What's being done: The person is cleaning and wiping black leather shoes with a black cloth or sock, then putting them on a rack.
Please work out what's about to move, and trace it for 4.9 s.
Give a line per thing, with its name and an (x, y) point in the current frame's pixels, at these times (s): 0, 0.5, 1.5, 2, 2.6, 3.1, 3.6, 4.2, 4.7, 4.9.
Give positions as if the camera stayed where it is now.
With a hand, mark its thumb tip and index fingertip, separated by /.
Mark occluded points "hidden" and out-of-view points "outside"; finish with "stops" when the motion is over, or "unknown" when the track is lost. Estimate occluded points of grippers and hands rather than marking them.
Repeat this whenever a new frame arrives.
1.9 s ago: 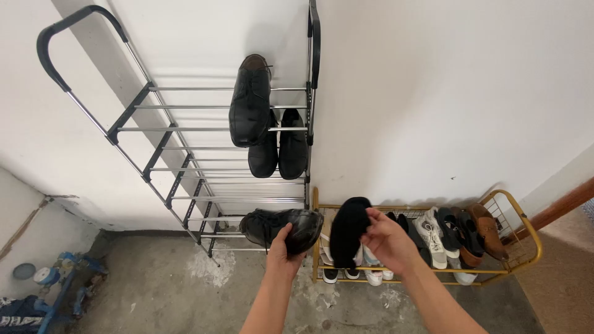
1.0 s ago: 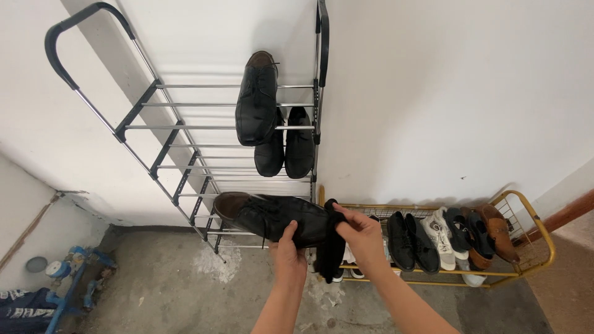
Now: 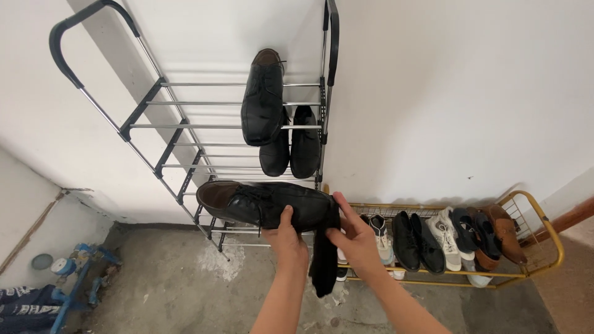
black leather lace-up shoe: (268, 205) (267, 204) (267, 198) (267, 205) (284, 208) (279, 224) (301, 248) (308, 240) (322, 244) (315, 229)
black sock cloth: (325, 252) (334, 248) (329, 242) (328, 241) (335, 253) (330, 253) (338, 238) (344, 233) (351, 213) (347, 235)
left hand: (289, 208)/(270, 208) (292, 211)/(271, 209) (291, 211)/(272, 209) (289, 214)/(274, 209) (293, 224)/(280, 208) (287, 239)/(273, 226) (293, 270)/(291, 249) (301, 269)/(291, 225) (309, 227)/(303, 214) (337, 225)/(340, 226)
right hand: (329, 232)/(337, 194) (340, 222)/(335, 203) (327, 235)/(319, 209) (325, 245)/(318, 208) (334, 230)/(331, 219) (324, 248)/(316, 230) (331, 214)/(329, 210) (338, 185)/(335, 181) (347, 203)/(353, 190) (341, 213)/(351, 201)

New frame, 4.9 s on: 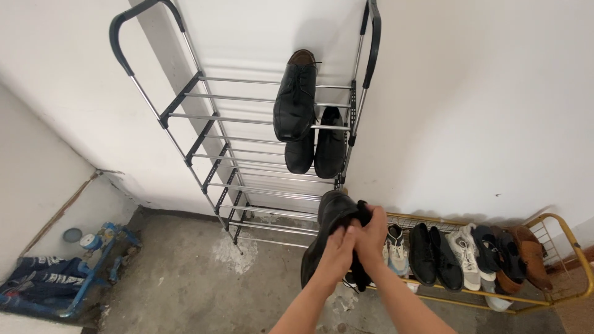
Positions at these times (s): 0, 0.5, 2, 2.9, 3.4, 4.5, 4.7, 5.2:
black leather lace-up shoe: (329, 232) (306, 242) (289, 251) (317, 248) (298, 238) (312, 220) (311, 218) (289, 243)
black sock cloth: (360, 241) (351, 249) (351, 238) (340, 234) (361, 245) (327, 282) (330, 282) (329, 292)
left hand: (352, 229)/(353, 231) (287, 234)/(296, 234) (282, 227)/(286, 244) (295, 210)/(305, 213) (320, 237)/(315, 244) (332, 290)/(322, 268) (309, 241)/(313, 239) (281, 243)/(289, 238)
right hand: (355, 219)/(366, 208) (379, 215)/(373, 215) (376, 200)/(358, 203) (332, 241)/(338, 232) (378, 248)/(376, 259) (329, 252)/(337, 246) (324, 256)/(334, 252) (339, 247)/(333, 264)

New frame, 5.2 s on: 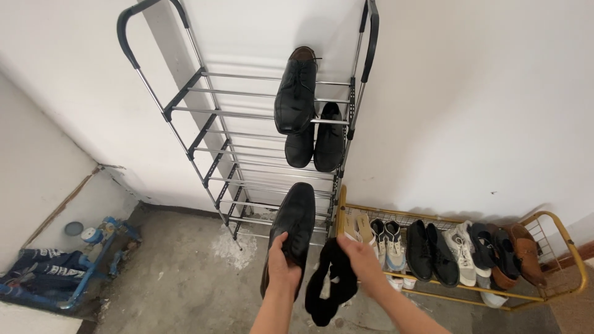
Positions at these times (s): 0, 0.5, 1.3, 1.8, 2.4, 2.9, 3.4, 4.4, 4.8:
black leather lace-up shoe: (292, 234) (306, 255) (307, 249) (316, 245) (277, 249) (293, 242) (294, 240) (308, 236) (291, 233)
black sock cloth: (330, 281) (322, 220) (354, 243) (364, 239) (325, 223) (347, 235) (373, 233) (389, 223) (362, 233)
left hand: (284, 233)/(292, 228) (301, 237)/(310, 234) (323, 249)/(327, 255) (303, 239)/(314, 241) (317, 238)/(321, 232) (323, 253)/(323, 261) (321, 245)/(319, 251) (335, 236)/(331, 231) (308, 221)/(302, 223)
right hand: (341, 238)/(335, 255) (336, 212)/(333, 199) (348, 208)/(348, 197) (374, 202)/(372, 207) (310, 239)/(299, 229) (350, 213)/(346, 207) (372, 191)/(369, 182) (389, 200)/(395, 193) (352, 190)/(355, 175)

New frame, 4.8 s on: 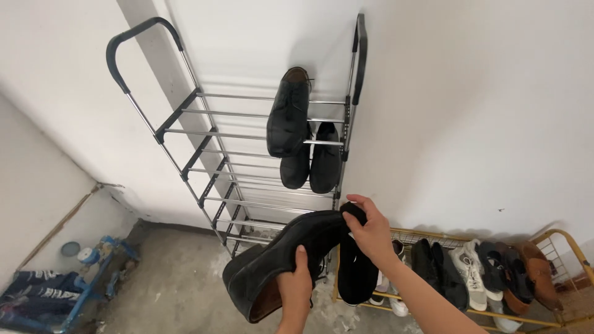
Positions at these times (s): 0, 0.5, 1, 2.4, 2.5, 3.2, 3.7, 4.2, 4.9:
black leather lace-up shoe: (283, 258) (249, 252) (227, 252) (238, 256) (235, 254) (225, 243) (240, 235) (263, 238) (287, 226)
black sock cloth: (356, 260) (306, 237) (276, 256) (258, 251) (262, 251) (295, 231) (293, 229) (303, 237) (318, 226)
left hand: (301, 246)/(296, 247) (281, 250)/(282, 246) (259, 248)/(261, 250) (259, 255)/(254, 244) (269, 255)/(260, 243) (251, 235)/(253, 241) (224, 229)/(238, 225) (250, 228)/(270, 227) (267, 232)/(280, 230)
right hand: (346, 214)/(349, 198) (305, 217)/(303, 195) (281, 224)/(278, 198) (256, 225)/(233, 199) (265, 221)/(243, 192) (297, 205)/(289, 176) (299, 201)/(307, 178) (305, 204)/(317, 188) (321, 192)/(341, 167)

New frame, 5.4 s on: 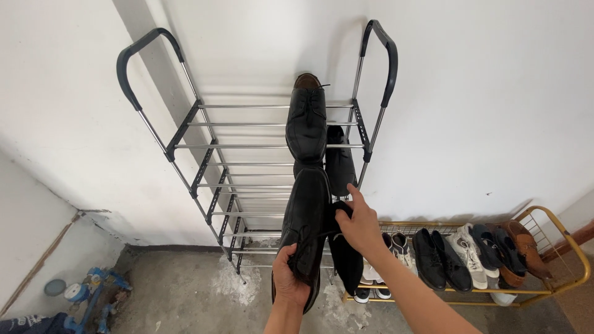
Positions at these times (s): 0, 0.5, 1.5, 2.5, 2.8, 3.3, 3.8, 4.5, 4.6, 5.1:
black leather lace-up shoe: (304, 232) (285, 224) (265, 215) (262, 212) (260, 207) (272, 224) (275, 243) (335, 168) (340, 157) (334, 125)
black sock cloth: (345, 250) (319, 276) (298, 287) (292, 269) (299, 256) (306, 260) (335, 247) (334, 277) (335, 267) (346, 229)
left hand: (294, 245)/(304, 239) (275, 242)/(287, 234) (258, 236)/(267, 230) (246, 233)/(258, 223) (250, 228)/(261, 217) (257, 222)/(268, 214) (270, 232)/(274, 236) (346, 158)/(331, 144) (349, 139)/(336, 122) (278, 149)/(280, 166)
right hand: (340, 212)/(351, 185) (312, 241)/(315, 210) (297, 235)/(301, 203) (287, 245)/(283, 213) (291, 225)/(294, 196) (303, 218)/(304, 196) (323, 210)/(328, 194) (364, 214)/(353, 214) (366, 202)/(356, 202) (355, 164)/(346, 166)

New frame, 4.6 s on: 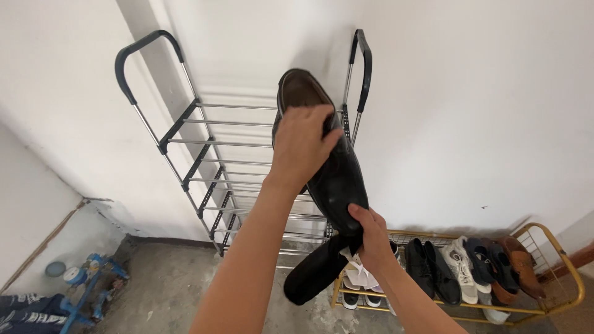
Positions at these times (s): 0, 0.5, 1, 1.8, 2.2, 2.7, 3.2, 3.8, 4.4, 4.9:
black leather lace-up shoe: (327, 160) (326, 127) (328, 126) (322, 123) (324, 118) stops
black sock cloth: (317, 270) (331, 232) (312, 219) (314, 203) (319, 200) (344, 207) (360, 209) (366, 240) (343, 232) (340, 226)
black leather lace-up shoe: (298, 117) (298, 117) (286, 122) (285, 120) stops
left hand: (337, 141)/(326, 124) (275, 149)/(278, 166) (284, 148)/(290, 156) (284, 150)/(290, 156) (280, 147)/(290, 157) (318, 174)/(316, 168) (360, 193)/(361, 187) (330, 224)/(331, 213) (327, 224)/(329, 217) (337, 167)/(339, 164)
right hand: (353, 207)/(345, 207) (346, 168)/(338, 170) (343, 163)/(337, 167) (331, 150)/(327, 156) (338, 147)/(325, 157) (348, 176)/(343, 173) (373, 198)/(382, 168) (371, 229)/(373, 219) (349, 222)/(354, 224) (340, 151)/(338, 143)

